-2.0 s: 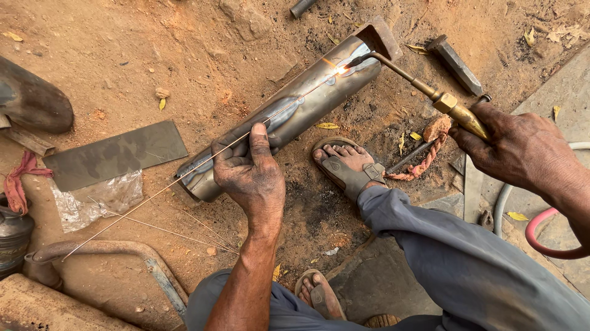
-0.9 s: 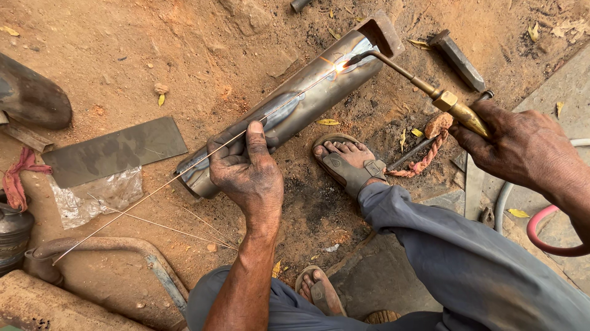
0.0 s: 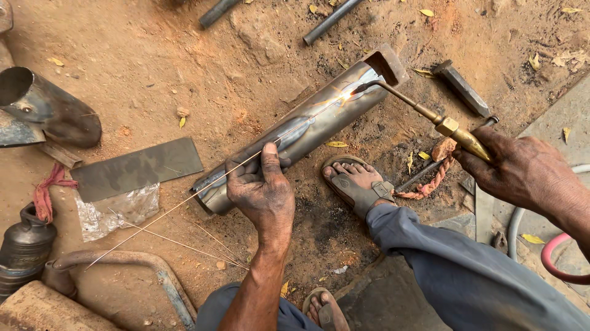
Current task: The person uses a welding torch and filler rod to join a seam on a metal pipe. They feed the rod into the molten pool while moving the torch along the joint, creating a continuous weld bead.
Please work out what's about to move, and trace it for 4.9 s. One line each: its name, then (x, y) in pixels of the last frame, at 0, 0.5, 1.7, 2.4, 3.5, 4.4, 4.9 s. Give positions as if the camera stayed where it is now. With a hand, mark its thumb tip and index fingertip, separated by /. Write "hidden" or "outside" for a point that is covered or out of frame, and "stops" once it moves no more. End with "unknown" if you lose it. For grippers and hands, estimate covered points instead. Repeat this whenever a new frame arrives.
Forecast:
brass gas welding torch: (444, 124) (442, 125) (440, 125) (438, 126) (436, 128) stops
thin copper-colored filler rod: (212, 183) (213, 182) (206, 195) (206, 197) (205, 202) stops
left hand: (269, 146)/(261, 147) (271, 148)/(262, 146) (269, 154)/(259, 155) (269, 156)/(259, 154) (267, 160)/(256, 160) stops
right hand: (461, 162)/(473, 152) (459, 162)/(473, 151) (456, 161)/(470, 151) (456, 163)/(468, 150) (453, 163)/(465, 154) stops

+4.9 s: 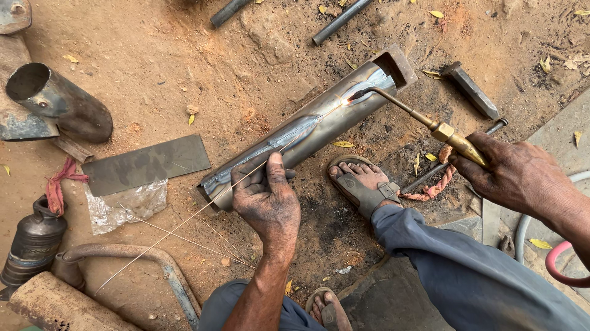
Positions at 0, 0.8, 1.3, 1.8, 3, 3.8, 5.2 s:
brass gas welding torch: (441, 131) (459, 130) (447, 153) (439, 151) (428, 152) stops
thin copper-colored filler rod: (216, 198) (198, 214) (225, 228) (238, 216) (234, 220) (232, 223) (227, 228)
left hand: (277, 157)/(268, 157) (265, 164)/(256, 163) (270, 184)/(262, 181) (284, 172)/(278, 171) (283, 176)/(275, 173) (280, 178)/(274, 176) (277, 181)/(270, 179)
right hand: (456, 165)/(470, 154) (455, 166)/(467, 158) (445, 189)/(464, 193) (439, 185)/(461, 192) (431, 184)/(443, 176) stops

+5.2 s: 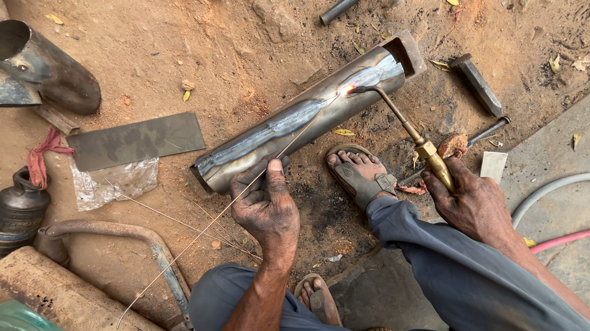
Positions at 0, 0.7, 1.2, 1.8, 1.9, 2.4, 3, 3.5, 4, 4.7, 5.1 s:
left hand: (275, 167)/(268, 164) (277, 166)/(269, 164) (274, 167)/(267, 163) (274, 168)/(266, 164) (274, 168)/(266, 165) (272, 169)/(265, 165) (270, 168)/(261, 165) stops
right hand: (428, 178)/(437, 171) (429, 178)/(438, 166) (428, 178)/(437, 166) (426, 178)/(437, 165) (426, 178)/(437, 165) (425, 178)/(436, 164) (425, 179)/(436, 158) stops

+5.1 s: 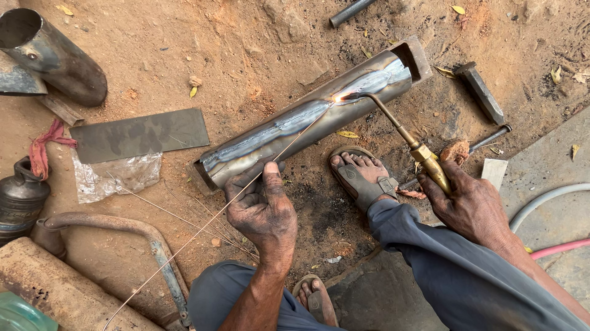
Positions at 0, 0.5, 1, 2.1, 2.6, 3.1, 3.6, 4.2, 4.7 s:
right hand: (425, 183)/(437, 161) (424, 183)/(437, 160) (423, 183)/(434, 167) (422, 184)/(430, 170) stops

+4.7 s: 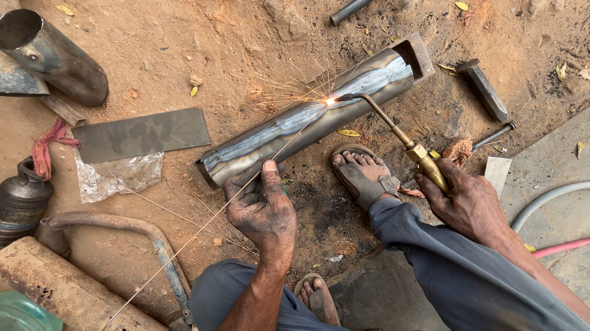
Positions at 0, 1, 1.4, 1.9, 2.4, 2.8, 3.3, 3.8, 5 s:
brass gas welding torch: (415, 150) (413, 149) (412, 150) (412, 150) (416, 148) (413, 150) (481, 130) (507, 136) (541, 246)
thin copper-colored filler rod: (216, 213) (215, 214) (213, 215) (212, 215) (211, 214) (210, 216) (121, 234) (111, 266) (181, 186)
left hand: (270, 166)/(261, 165) (266, 167)/(258, 165) (264, 168)/(256, 165) (263, 167)/(255, 164) (261, 168)/(253, 164) (260, 168)/(252, 165) (149, 180)/(142, 183) (149, 179)/(140, 182) (171, 217)/(168, 205)
right hand: (422, 182)/(429, 171) (421, 182)/(428, 167) (421, 182)/(428, 166) (419, 182)/(428, 166) (423, 181)/(431, 166) (420, 182)/(429, 167) (458, 164)/(473, 151) (477, 166)/(492, 152) (334, 168)/(332, 150)

